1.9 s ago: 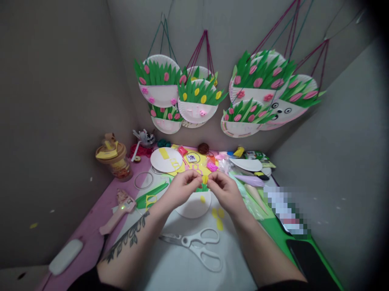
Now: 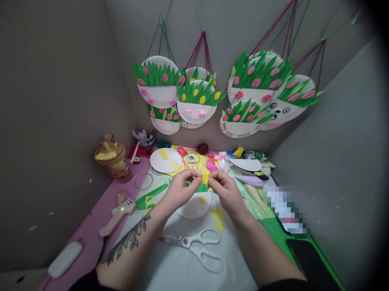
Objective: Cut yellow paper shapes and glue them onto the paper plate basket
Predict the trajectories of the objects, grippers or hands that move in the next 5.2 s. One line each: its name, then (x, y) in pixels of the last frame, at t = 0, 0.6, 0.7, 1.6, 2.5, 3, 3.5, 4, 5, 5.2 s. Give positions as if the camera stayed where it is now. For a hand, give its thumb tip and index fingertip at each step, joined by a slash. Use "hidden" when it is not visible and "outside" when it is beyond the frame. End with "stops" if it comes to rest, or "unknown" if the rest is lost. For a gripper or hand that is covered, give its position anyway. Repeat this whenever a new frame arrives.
yellow paper tulip: (205, 179) (204, 178) (204, 178) (196, 183) (193, 187) (215, 182) (216, 193) (217, 198) (218, 193) (219, 192)
pink hot glue gun: (120, 213) (120, 213) (120, 213) (120, 214) (120, 209) (167, 198) (179, 209) (184, 211) stops
left hand: (202, 179)/(202, 181) (202, 179)/(201, 183) (202, 179)/(202, 182) (124, 207)/(121, 207) (118, 218)/(119, 208) (158, 203)/(176, 193) (167, 224)/(191, 216) (173, 225)/(195, 221) (174, 225)/(193, 224) (174, 225)/(193, 224)
right hand: (208, 179)/(209, 183) (207, 179)/(208, 183) (208, 178)/(207, 180) (200, 184)/(201, 187) (196, 187)/(197, 190) (214, 183)/(214, 186) (212, 196)/(211, 195) (213, 200)/(212, 199) (216, 196)/(214, 197) (216, 194)/(214, 195)

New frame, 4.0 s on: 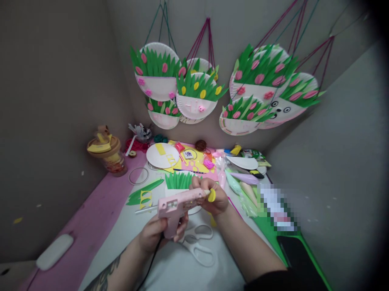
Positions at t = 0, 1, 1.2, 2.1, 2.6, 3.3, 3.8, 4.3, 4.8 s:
yellow paper tulip: (212, 195) (214, 190) (214, 189) (211, 168) (174, 180) (169, 185) stops
pink hot glue gun: (178, 207) (178, 207) (179, 207) (118, 202) (113, 208) stops
left hand: (166, 221)/(189, 218) (167, 221)/(187, 220) (167, 221)/(187, 220) (117, 206)/(111, 202) (159, 195)/(162, 190) (170, 203)/(164, 193) (170, 203)/(164, 196) (169, 203)/(164, 198) (170, 204)/(166, 193)
right hand: (208, 197)/(207, 196) (211, 193)/(209, 194) (212, 191)/(210, 192) (208, 171)/(210, 173) (177, 182)/(178, 183) (172, 185)/(172, 187) (172, 184)/(173, 185) stops

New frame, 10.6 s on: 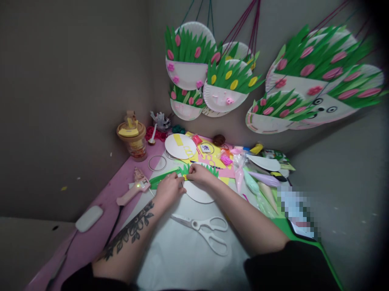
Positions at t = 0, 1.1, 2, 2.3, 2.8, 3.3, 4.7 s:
paper plate basket with green grass: (198, 189) (198, 189) (198, 189) (198, 189) (198, 189) (198, 189) (217, 185)
left hand: (185, 190)/(185, 181) (185, 189)/(184, 180) (185, 190)/(185, 177) (185, 189)/(185, 177) (185, 189)/(186, 180) (183, 184)/(183, 179) (188, 180)/(184, 177)
right hand: (188, 177)/(191, 175) (192, 173)/(190, 173) (191, 184)/(186, 179) (196, 178)/(191, 175) (192, 181)/(186, 179) (196, 179)/(189, 177) (232, 185)/(234, 181)

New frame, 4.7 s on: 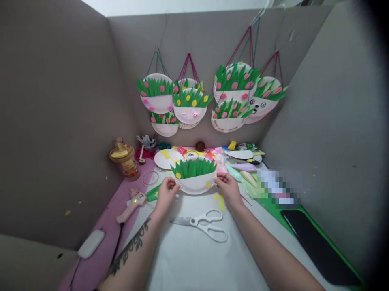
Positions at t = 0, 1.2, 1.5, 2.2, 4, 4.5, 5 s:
yellow paper tulip: (178, 175) (165, 168) (173, 174) stops
paper plate basket with green grass: (195, 175) (180, 169) (185, 177) stops
small yellow paper petal: hidden hidden (205, 200) (199, 200) (196, 199) (193, 193) (198, 197)
left hand: (179, 184)/(175, 182) (171, 181)/(169, 180) (176, 184)/(175, 184) (193, 197)/(195, 195) (190, 196)/(192, 201) (189, 192)/(189, 196) (194, 196)/(194, 201)
right hand: (214, 177)/(217, 175) (210, 187)/(209, 187) (207, 200)/(205, 199) (201, 199)/(200, 199) unknown

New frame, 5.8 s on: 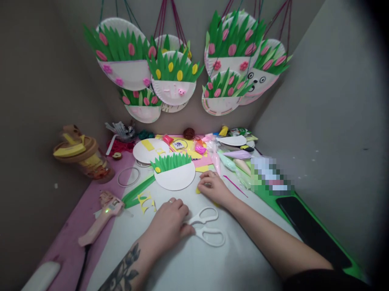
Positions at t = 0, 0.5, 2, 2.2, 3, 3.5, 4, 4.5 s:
white scissors: (198, 226) (188, 227) (216, 206) (211, 210) (219, 171) (214, 149) (214, 150) (194, 180)
yellow paper strip: (148, 145) (148, 145) hidden hidden (190, 183) (192, 166) (193, 168) (177, 159)
left hand: (193, 231)/(188, 219) (139, 196)/(143, 193) unknown
right hand: (199, 186)/(199, 189) (199, 233)/(195, 233) (219, 245)/(210, 223) (214, 247)/(206, 225) (207, 189)/(213, 182) (201, 165)/(211, 161) (198, 164)/(205, 163) (193, 191)/(189, 188)

